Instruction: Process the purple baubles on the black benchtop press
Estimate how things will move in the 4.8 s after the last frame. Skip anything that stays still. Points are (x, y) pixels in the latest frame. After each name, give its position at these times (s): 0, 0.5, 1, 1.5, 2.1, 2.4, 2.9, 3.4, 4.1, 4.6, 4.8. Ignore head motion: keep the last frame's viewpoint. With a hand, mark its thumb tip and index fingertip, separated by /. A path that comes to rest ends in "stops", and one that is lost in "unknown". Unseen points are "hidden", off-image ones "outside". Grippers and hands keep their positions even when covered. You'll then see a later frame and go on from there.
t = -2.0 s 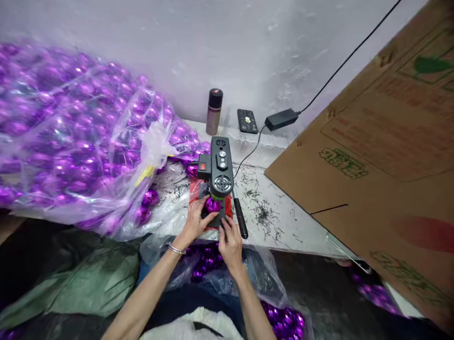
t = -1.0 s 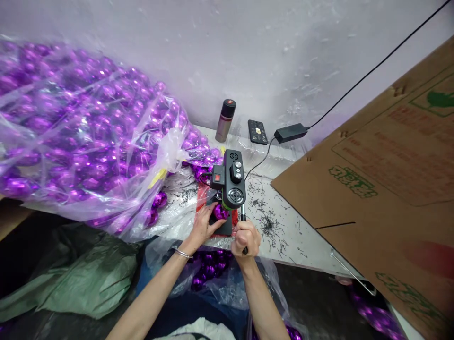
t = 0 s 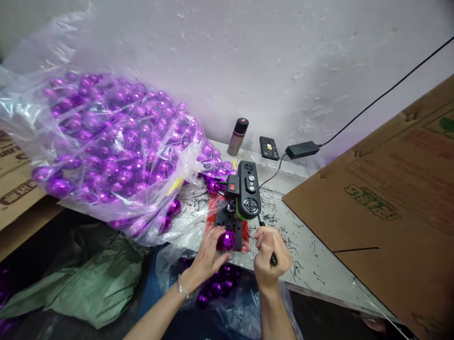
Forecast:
black press lever: (270, 247) (263, 249) (271, 243) (267, 246) (256, 253) (248, 251) (272, 244) (270, 247) (268, 247) stops
purple bauble: hidden (217, 186) (222, 221) (229, 221) (231, 224) (230, 225) (231, 223) (227, 277) hidden hidden hidden
purple bauble: (174, 207) (174, 207) (174, 207) (174, 207) (174, 207) (174, 207) (174, 207) (174, 207) (183, 208) (196, 207) (207, 216)
left hand: (230, 256)/(225, 231) (220, 187)/(217, 179) (225, 225)/(220, 213) (233, 227)/(228, 212) (231, 230)/(228, 215) (232, 232)/(229, 215) (234, 232)/(229, 214) (229, 295)/(228, 253) (189, 210)/(190, 205) (198, 209)/(194, 191) (202, 209)/(207, 205)
right hand: (265, 235)/(257, 252) (261, 239)/(252, 255) (267, 228)/(256, 246) (265, 233)/(252, 246) (255, 248)/(243, 253) (247, 251)/(239, 254) (268, 230)/(257, 245) (267, 233)/(255, 248) (265, 234)/(254, 250) stops

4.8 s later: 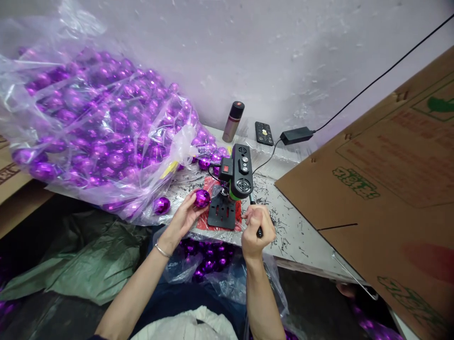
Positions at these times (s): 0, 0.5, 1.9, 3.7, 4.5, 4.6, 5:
black press lever: (257, 222) (257, 224) (248, 229) (255, 225) (254, 225) (255, 226) (249, 229)
purple bauble: (201, 199) (223, 206) (227, 207) hidden hidden hidden hidden
purple bauble: (162, 205) (162, 205) (162, 205) (210, 207) (224, 206) stops
left hand: (196, 194)/(201, 190) (226, 213)/(220, 199) (229, 214)/(224, 199) (211, 206)/(206, 193) (225, 214)/(224, 199) stops
right hand: (255, 211)/(245, 224) (254, 213)/(243, 225) (248, 228)/(237, 231) (252, 215)/(243, 228) (251, 216)/(241, 228) (251, 215)/(242, 228) (248, 222)/(238, 230)

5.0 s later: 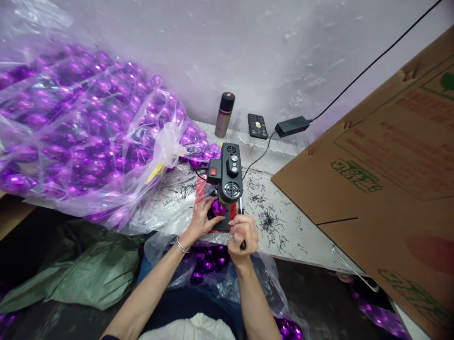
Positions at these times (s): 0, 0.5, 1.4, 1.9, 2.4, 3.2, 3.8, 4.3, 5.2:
black press lever: (242, 233) (241, 233) (250, 229) (247, 230) (247, 230) (253, 224) (251, 227) (241, 233) (240, 233)
purple bauble: (219, 208) (219, 208) (216, 234) hidden hidden hidden hidden hidden hidden
purple bauble: hidden hidden hidden hidden hidden (196, 201) (218, 206) stops
left hand: (222, 214)/(218, 198) (223, 216)/(218, 199) (213, 234)/(207, 209) (201, 157)/(198, 160) (191, 168)/(183, 164) (200, 204)/(197, 192) (222, 213)/(216, 198) stops
right hand: (241, 227)/(231, 235) (241, 233)/(230, 236) (248, 216)/(238, 233) (245, 220)/(234, 234) (244, 219)/(235, 234) (248, 211)/(239, 229) (248, 214)/(236, 229) (240, 227)/(229, 234) (240, 233)/(230, 235)

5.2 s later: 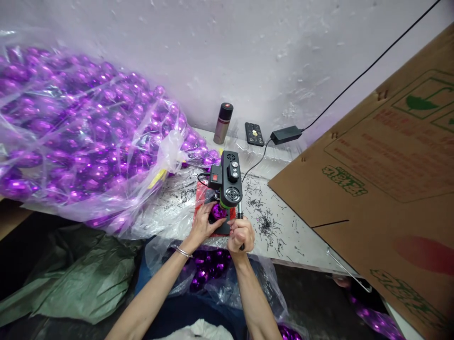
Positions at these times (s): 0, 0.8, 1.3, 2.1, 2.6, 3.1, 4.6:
black press lever: (240, 235) (254, 224) (248, 229) (249, 228) (249, 228) (250, 231) (242, 234)
purple bauble: hidden hidden hidden (192, 199) (197, 213) (212, 209) (219, 212)
left hand: (223, 217)/(217, 203) (222, 227)/(215, 210) (207, 179)/(207, 175) (189, 193)/(192, 193) (192, 207)/(195, 201) (216, 214)/(210, 200) (223, 218)/(217, 203)
right hand: (241, 235)/(231, 238) (251, 212)/(240, 227) (246, 219)/(236, 233) (247, 218)/(237, 231) (247, 217)/(237, 231) (246, 219)/(236, 232) (242, 232)/(231, 237)

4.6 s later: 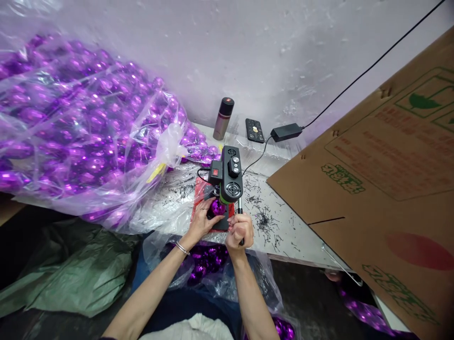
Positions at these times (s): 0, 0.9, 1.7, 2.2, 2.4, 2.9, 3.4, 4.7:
black press lever: (240, 230) (255, 220) (248, 227) (249, 226) (252, 222) (253, 220) (254, 223) (241, 232)
purple bauble: hidden hidden hidden hidden (191, 186) (212, 206) (217, 205) (217, 209)
left hand: (221, 214)/(216, 199) (219, 223)/(213, 204) (216, 182)/(215, 179) unknown
right hand: (241, 227)/(229, 233) (251, 209)/(240, 225) (247, 215)/(236, 229) (248, 215)/(237, 229) (249, 210)/(238, 226) (249, 207)/(239, 222) (250, 209)/(239, 224) (241, 229)/(230, 234)

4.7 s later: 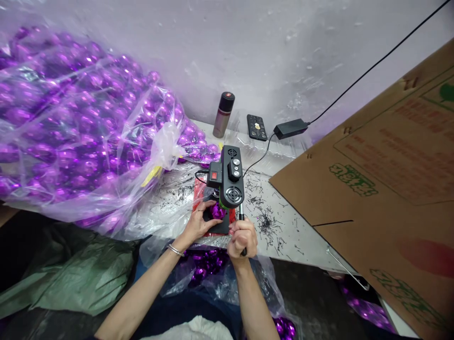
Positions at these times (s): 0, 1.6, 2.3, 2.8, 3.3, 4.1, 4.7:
black press lever: (243, 239) (250, 236) (246, 236) (247, 235) (251, 234) (254, 232) (242, 237)
purple bauble: (218, 211) (219, 243) hidden hidden hidden hidden hidden
purple bauble: hidden hidden hidden (187, 177) (197, 211) (217, 208) (218, 209)
left hand: (220, 219)/(214, 204) (206, 240)/(203, 221) unknown
right hand: (242, 236)/(231, 240) (246, 223)/(236, 237) (244, 227)/(234, 242) (245, 225)/(234, 241) (248, 220)/(237, 234) (250, 218)/(239, 230) (242, 234)/(230, 240)

